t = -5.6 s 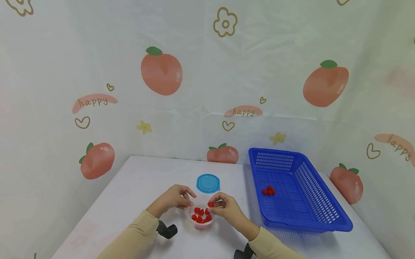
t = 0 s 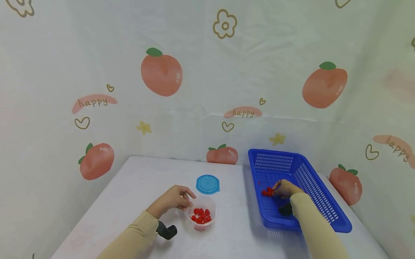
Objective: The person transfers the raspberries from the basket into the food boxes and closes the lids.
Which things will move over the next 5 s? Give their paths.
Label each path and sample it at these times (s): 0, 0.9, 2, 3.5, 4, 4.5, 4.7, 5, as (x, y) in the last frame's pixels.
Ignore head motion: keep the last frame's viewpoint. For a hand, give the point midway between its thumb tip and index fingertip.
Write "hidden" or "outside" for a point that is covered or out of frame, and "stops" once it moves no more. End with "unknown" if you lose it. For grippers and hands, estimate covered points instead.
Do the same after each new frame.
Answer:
red raspberry: (272, 192) (272, 191) (267, 167) (216, 193) (209, 207) stops
right hand: (274, 195) (274, 194) (266, 169) (214, 195) (206, 209) stops

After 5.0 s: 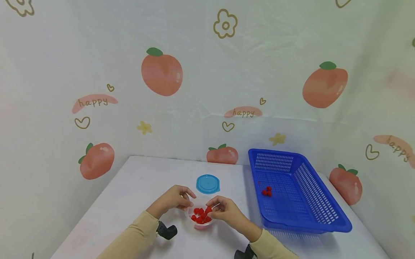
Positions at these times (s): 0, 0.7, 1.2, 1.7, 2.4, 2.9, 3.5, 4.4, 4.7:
right hand: (205, 211) (206, 211) (208, 210) (218, 201) (254, 159) (268, 157) (270, 176) (268, 192) (269, 187)

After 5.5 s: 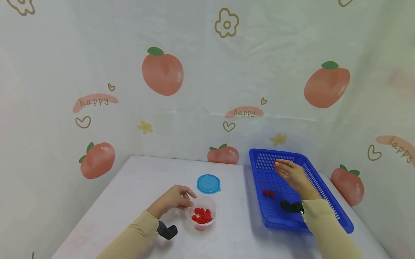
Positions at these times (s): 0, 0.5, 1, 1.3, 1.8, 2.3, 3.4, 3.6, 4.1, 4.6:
red raspberry: (277, 163) (262, 166) (241, 181) (227, 193) (217, 203) (213, 206) (211, 208) (208, 212) hidden hidden
right hand: (277, 163) (262, 167) (238, 183) (225, 195) (214, 204) (210, 207) stops

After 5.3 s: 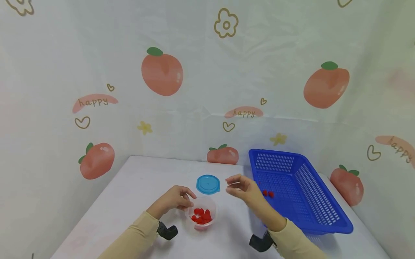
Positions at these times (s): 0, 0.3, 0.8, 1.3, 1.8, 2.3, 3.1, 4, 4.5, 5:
red raspberry: (272, 194) (272, 194) (272, 194) (272, 194) (271, 194) (271, 193) (271, 178) (265, 155) (241, 170) (218, 193)
right hand: (225, 187) (252, 159) (273, 159) (271, 180) (271, 193) (271, 197) (270, 182) (260, 157) (236, 172) (213, 195)

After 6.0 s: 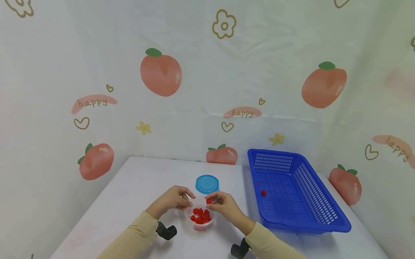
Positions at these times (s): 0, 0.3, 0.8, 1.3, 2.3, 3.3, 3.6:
right hand: (204, 203) (204, 204) (204, 206) (203, 206) (205, 201) (265, 154) (264, 175)

